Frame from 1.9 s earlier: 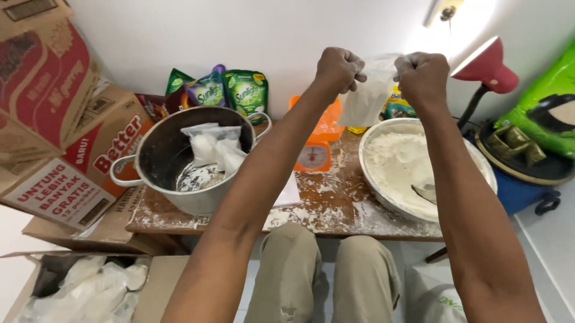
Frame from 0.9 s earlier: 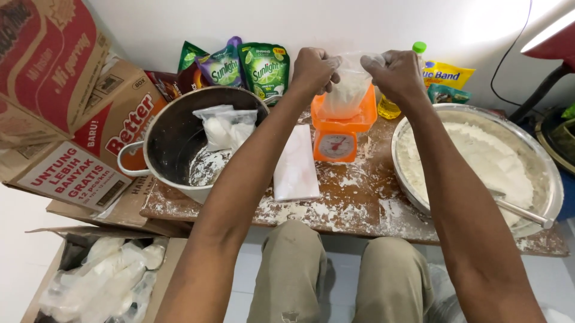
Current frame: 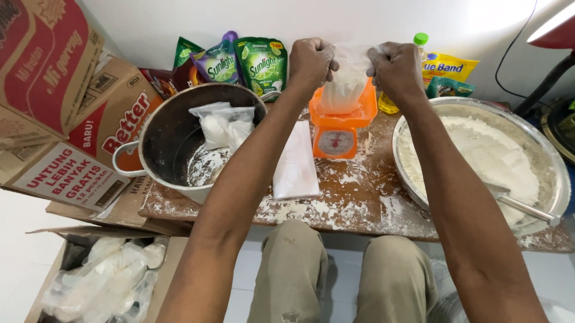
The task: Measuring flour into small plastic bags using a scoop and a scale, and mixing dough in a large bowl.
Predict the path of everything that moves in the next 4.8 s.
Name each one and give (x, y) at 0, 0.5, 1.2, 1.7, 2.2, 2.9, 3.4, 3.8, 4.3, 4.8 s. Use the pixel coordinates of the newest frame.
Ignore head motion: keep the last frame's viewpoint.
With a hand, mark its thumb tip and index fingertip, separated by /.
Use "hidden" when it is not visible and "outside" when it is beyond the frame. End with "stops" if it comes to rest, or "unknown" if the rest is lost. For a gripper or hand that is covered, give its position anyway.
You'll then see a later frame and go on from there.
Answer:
small clear plastic bag of flour: (346, 83) (346, 82) (345, 83) (346, 81) (347, 81) (350, 80) (351, 80) (350, 79) (356, 63) (449, 97)
left hand: (331, 48)/(337, 58) (337, 50)/(332, 64) (331, 54)/(335, 58) (334, 51)/(332, 63) (336, 49)/(327, 65) (344, 49)/(343, 60) (345, 49)/(340, 65) (341, 49)/(328, 68) (348, 30)/(352, 43) (450, 46)/(449, 57)
right hand: (368, 50)/(365, 61) (363, 53)/(372, 73) (365, 56)/(373, 73) (365, 51)/(371, 73) (367, 52)/(381, 76) (368, 53)/(367, 71) (363, 56)/(364, 72) (375, 46)/(372, 70) (380, 44)/(370, 57) (521, 168)/(534, 176)

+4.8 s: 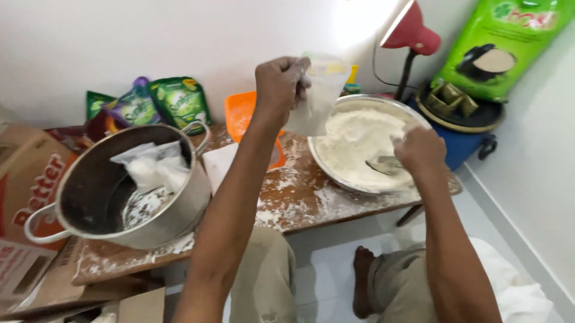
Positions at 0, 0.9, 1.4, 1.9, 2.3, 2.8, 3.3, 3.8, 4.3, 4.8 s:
small clear plastic bag of flour: (319, 97) (372, 125) (366, 132) (361, 135) (369, 126) (367, 128) (373, 129) (310, 86) (249, 92) (246, 104)
metal scoop: (386, 164) (437, 125) (398, 126) (391, 129) (425, 124) (389, 160) stops
left hand: (305, 60)/(308, 68) (360, 106)/(363, 112) (368, 112)/(370, 100) (362, 107)/(359, 90) (361, 103)/(360, 89) (360, 101)/(360, 90) (367, 110)/(366, 95) (298, 57)/(293, 69) (229, 56)/(233, 63) (227, 82)/(230, 90)
right hand: (395, 138)/(407, 141) (467, 140)/(472, 153) (433, 126)/(437, 133) (419, 145)/(422, 136) (452, 148)/(456, 137) (428, 173)/(420, 178) (392, 112)/(390, 127) (332, 51)/(333, 70) (260, 49)/(264, 63) (256, 77)/(257, 84)

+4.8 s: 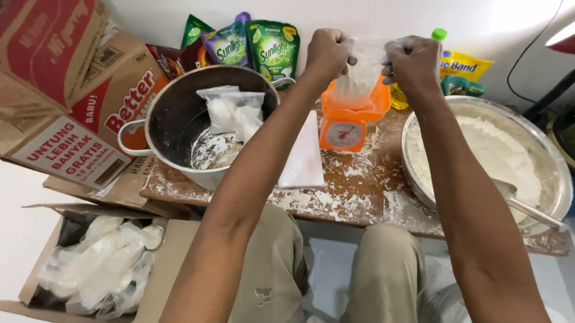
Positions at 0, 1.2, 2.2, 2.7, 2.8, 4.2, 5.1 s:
left hand: (350, 41)/(351, 53) (356, 35)/(344, 50) (356, 37)/(344, 52) (349, 39)/(353, 49) (348, 39)/(354, 48) (359, 32)/(347, 54) (337, 46)/(321, 46)
right hand: (386, 43)/(384, 53) (383, 26)/(391, 60) (391, 34)/(399, 63) (388, 44)/(391, 66) (387, 46)/(387, 62) (387, 36)/(399, 68) (410, 58)/(406, 66)

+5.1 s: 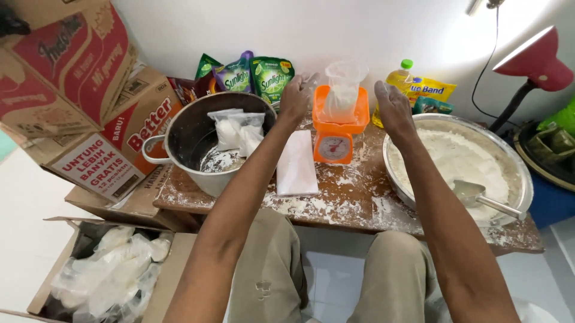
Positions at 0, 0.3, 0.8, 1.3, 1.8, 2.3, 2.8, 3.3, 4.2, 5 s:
small clear plastic bag of flour: (343, 92) (343, 92) (343, 92) (343, 92) (343, 92) (342, 93) (356, 127) (349, 183) (348, 181) (343, 176)
left hand: (321, 75)/(310, 76) (313, 82)/(303, 81) (295, 90)/(287, 88) (282, 90)/(274, 91) (293, 73)/(301, 77) (332, 71)/(333, 76) (352, 87)/(347, 90) (343, 164)/(338, 161) (348, 149)/(346, 139) (333, 154)/(336, 153)
right hand: (374, 80)/(375, 88) (378, 90)/(376, 98) (385, 97)/(381, 107) (386, 102)/(382, 114) (371, 80)/(372, 93) (362, 67)/(363, 76) (381, 77)/(382, 80) (363, 162)/(367, 163) (363, 166)/(369, 164) (359, 163)/(361, 157)

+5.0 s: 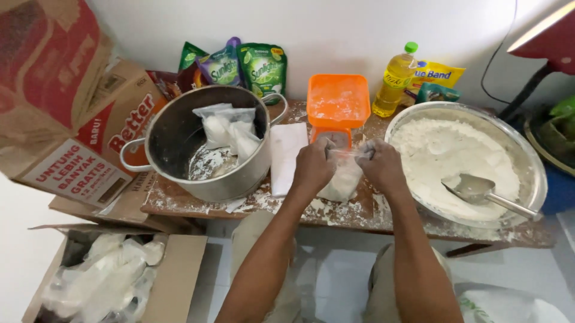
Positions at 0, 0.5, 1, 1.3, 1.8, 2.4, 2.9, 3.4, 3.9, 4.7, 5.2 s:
small clear plastic bag of flour: (342, 176) (345, 174) (345, 171) (353, 172) (356, 172) (350, 173) stops
left hand: (332, 154)/(334, 152) (334, 151)/(336, 151) (337, 150)/(336, 150) (347, 175)/(351, 162) (346, 168)/(346, 170) (344, 159)/(347, 155) (335, 155)/(341, 147) (335, 154)/(339, 146) (337, 156)/(341, 146) (339, 156)/(341, 144) (337, 148)/(344, 142)
right hand: (360, 161)/(362, 154) (362, 157)/(363, 148) (364, 155)/(364, 153) (362, 154)/(363, 150) (378, 156)/(375, 145) (370, 156)/(371, 140) (363, 156)/(369, 151) (382, 149)/(383, 135) (373, 157)/(373, 146) (367, 155)/(369, 148) (369, 152)/(369, 142)

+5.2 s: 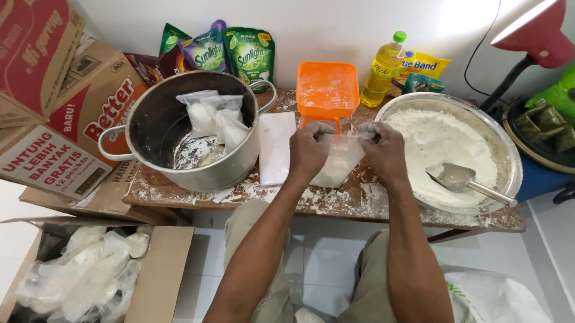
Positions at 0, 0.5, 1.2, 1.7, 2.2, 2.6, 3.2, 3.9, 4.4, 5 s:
left hand: (327, 135)/(334, 130) (323, 145)/(327, 145) (344, 143)/(328, 119) (332, 143)/(332, 123) (329, 145)/(327, 120) (326, 143)/(329, 124) (320, 143)/(321, 141) (325, 145)/(324, 143) (337, 156)/(317, 118) (335, 158)/(331, 149)
right hand: (358, 140)/(358, 130) (360, 134)/(359, 130) (357, 137)/(357, 133) (367, 156)/(362, 137) (373, 127)/(380, 114) (364, 158)/(359, 145) (361, 143)/(362, 144) (335, 170)/(344, 145) (339, 172)/(340, 166) (332, 161)/(336, 154)

